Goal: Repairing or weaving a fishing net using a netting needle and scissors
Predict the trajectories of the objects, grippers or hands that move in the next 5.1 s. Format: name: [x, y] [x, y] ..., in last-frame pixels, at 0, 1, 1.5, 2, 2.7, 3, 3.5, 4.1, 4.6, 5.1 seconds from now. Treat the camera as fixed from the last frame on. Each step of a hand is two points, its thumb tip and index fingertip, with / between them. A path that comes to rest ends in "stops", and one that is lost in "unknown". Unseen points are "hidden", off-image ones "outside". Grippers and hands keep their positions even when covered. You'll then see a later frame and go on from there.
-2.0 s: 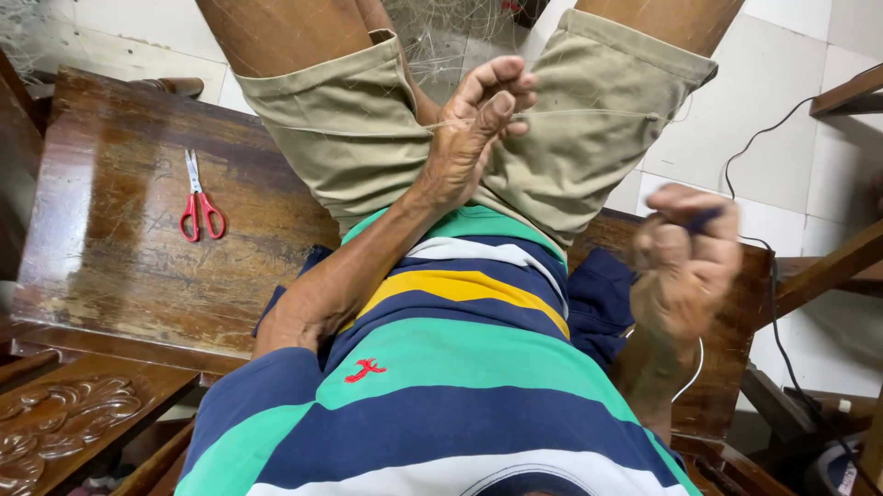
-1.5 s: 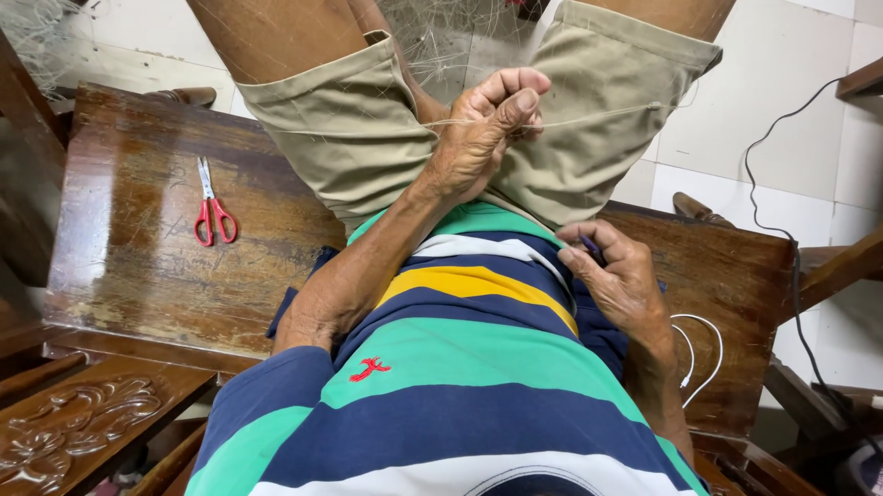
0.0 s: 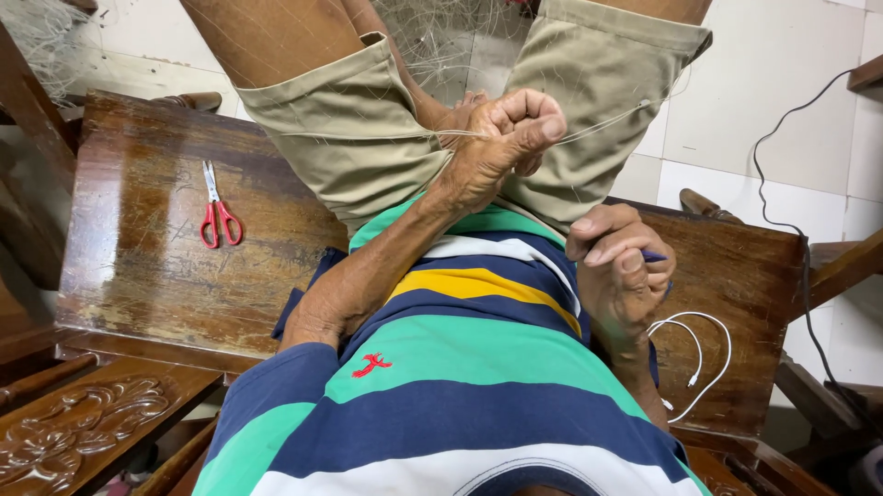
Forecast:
red-handled scissors: [215, 207] [215, 207] [215, 207] [215, 207] [215, 207] [227, 201] [224, 195] [258, 214] [252, 202] [347, 212]
blue netting needle: [646, 256] [650, 280] [654, 265] [641, 220] [620, 220] [621, 215] [661, 224] [633, 217] [637, 209] [658, 243]
translucent fishing net: [448, 90] [432, 91] [438, 92] [440, 78] [451, 68] stops
left hand: [561, 125]/[555, 127] [550, 110]/[544, 126] [552, 115]/[545, 132] [496, 104]/[516, 96] [211, 212]/[195, 217] [245, 235]/[214, 229] [235, 213]/[213, 207] [261, 203]/[235, 204] [274, 211]/[261, 212] [391, 198]/[394, 159]
right hand: [627, 252]/[592, 263] [634, 274]/[599, 283] [645, 256]/[630, 275] [640, 203]/[627, 199] [602, 188]/[600, 176] [605, 184]/[602, 172] [637, 204]/[632, 188] [602, 201]/[594, 187] [607, 193]/[600, 181] [628, 223]/[615, 203]

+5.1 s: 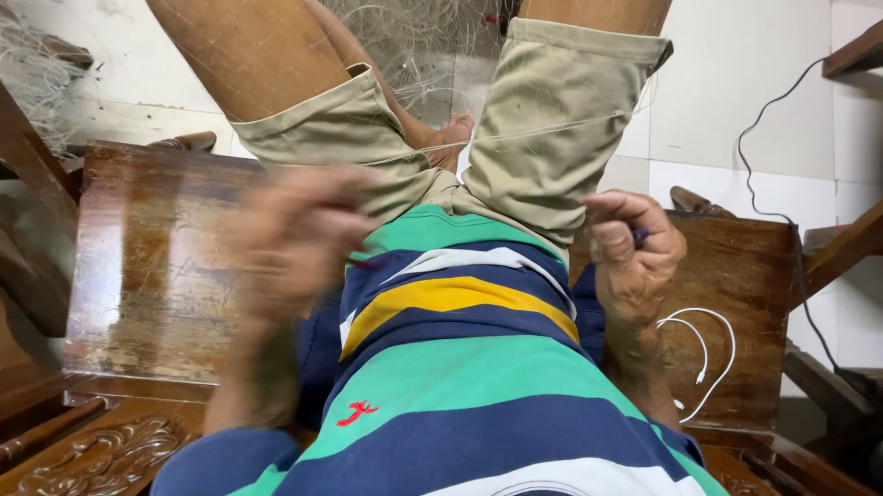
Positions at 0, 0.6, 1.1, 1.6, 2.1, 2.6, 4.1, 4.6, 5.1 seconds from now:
red-handled scissors: [337, 233] [574, 236] [574, 233] [518, 240] [538, 224] [543, 219] [548, 217] [550, 215] [522, 264]
blue netting needle: [636, 237] [650, 241] [639, 249] [680, 248] [683, 260] [679, 261] [665, 262] [658, 265] [661, 252]
left hand: [377, 216]/[376, 179] [572, 247]/[576, 214] [551, 259]/[567, 205] [507, 289]/[520, 233] [526, 267]/[540, 217] [529, 258]/[526, 235] [531, 253]/[545, 210] [534, 254]/[552, 209] [493, 300]/[524, 258]
right hand: [605, 221]/[593, 203] [614, 218]/[595, 221] [592, 228]/[587, 226] [633, 235]/[641, 195] [638, 245]/[638, 217] [637, 244]/[636, 219] [618, 235]/[618, 223] [610, 239]/[609, 227] [613, 225]/[613, 217]

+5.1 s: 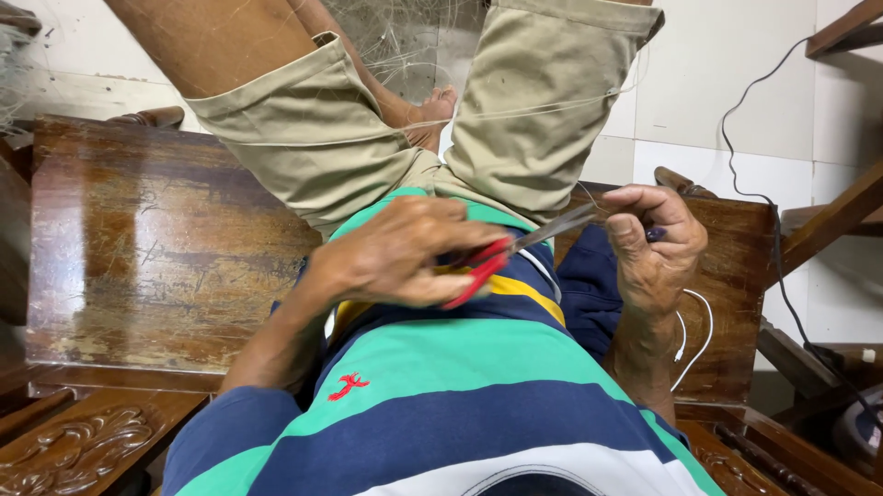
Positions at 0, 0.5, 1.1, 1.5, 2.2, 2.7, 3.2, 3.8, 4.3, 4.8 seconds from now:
red-handled scissors: [510, 248] [137, 176] [142, 228] stops
blue netting needle: [653, 234] [632, 215] [583, 178] [591, 159] [720, 128] [790, 84] [844, 50] [744, 111] [712, 112] [759, 127]
translucent fishing net: [411, 76] [411, 76] [404, 50] [385, 45] [359, 26] [368, 23] [377, 20] [426, 73] [431, 66] [425, 72]
left hand: [481, 286]/[512, 242] [150, 179]/[153, 190] [166, 254]/[153, 261] [249, 198]/[294, 192] outside unknown
right hand: [604, 206]/[604, 198] [600, 194]/[600, 188] [567, 144]/[551, 127] [602, 115]/[585, 109] [771, 78]/[733, 79] unknown

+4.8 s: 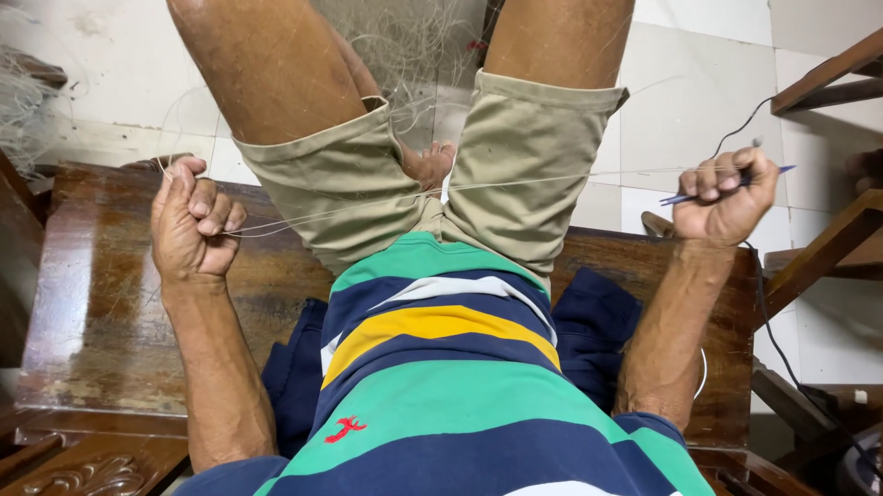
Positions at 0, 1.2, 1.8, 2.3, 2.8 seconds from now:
blue netting needle: [727, 185] hidden [704, 196] [479, 180] [521, 197]
translucent fishing net: [435, 138] [431, 152] [416, 142] [383, 149] [407, 158]
left hand: [183, 164]/[196, 166] [230, 199]/[230, 188] [218, 184]/[237, 190] [238, 198]/[253, 205] [247, 185]/[263, 191]
right hand: [745, 149]/[738, 166] [785, 99]/[804, 118] [757, 153]/[739, 165] [466, 151]/[447, 146] [516, 168]/[515, 173]

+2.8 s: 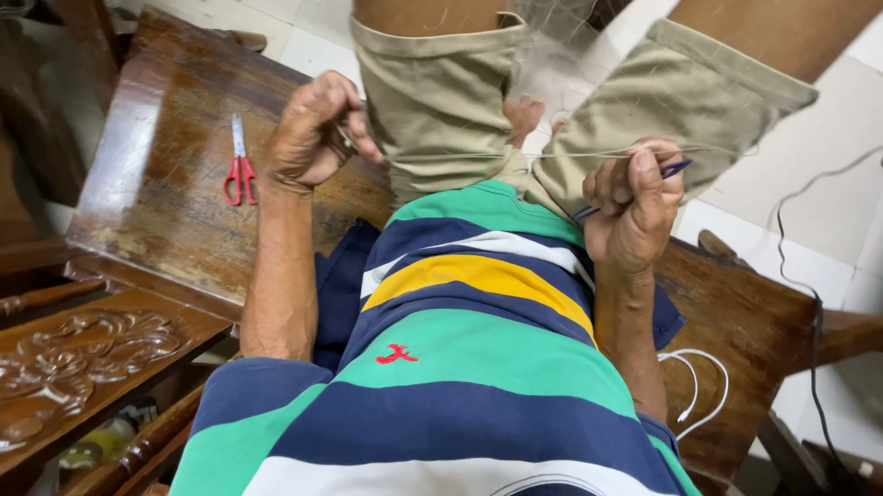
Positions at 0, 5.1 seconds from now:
left hand: [343, 90]/[355, 102] [377, 279]/[388, 261]

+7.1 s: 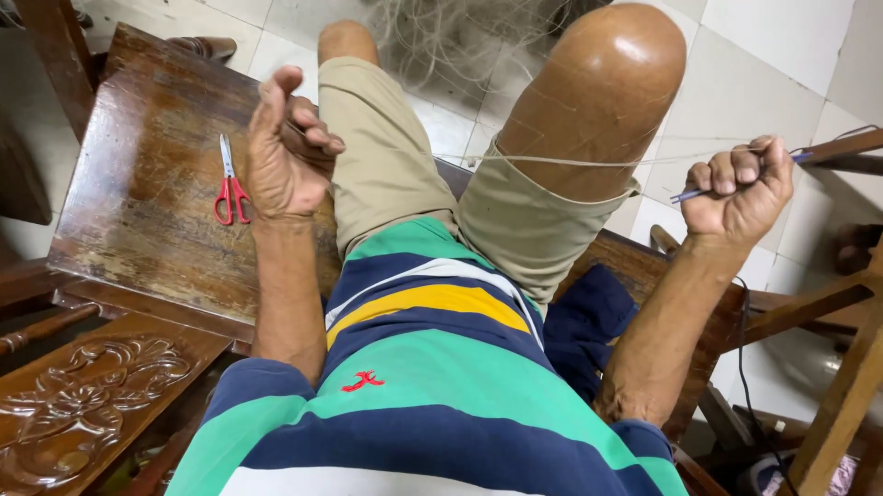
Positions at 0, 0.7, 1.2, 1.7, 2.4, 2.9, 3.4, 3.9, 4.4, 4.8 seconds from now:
blue netting needle: [738, 178] [727, 165] hidden hidden [640, 206] [821, 114] [747, 206] [714, 220] [718, 246] [718, 263]
translucent fishing net: [469, 96] [468, 83] [475, 90] [455, 86] [483, 78] [603, 44] [575, 126] [561, 129] [530, 129] [521, 123]
left hand: [271, 88]/[296, 73] [237, 96]/[273, 87] [246, 114]/[292, 95] [299, 118]/[349, 108] [318, 109]/[360, 95] outside [468, 78]/[515, 74] [394, 78]/[439, 88] [296, 52]/[324, 50] [286, 67]/[277, 51]
right hand: [773, 136]/[760, 146] [753, 123]/[746, 132] [725, 111]/[734, 138] [633, 258]/[633, 252] [654, 171]/[639, 178] outside [790, 160]/[757, 176] [746, 187]/[713, 198] [743, 208]/[713, 222] [733, 230]/[720, 248]

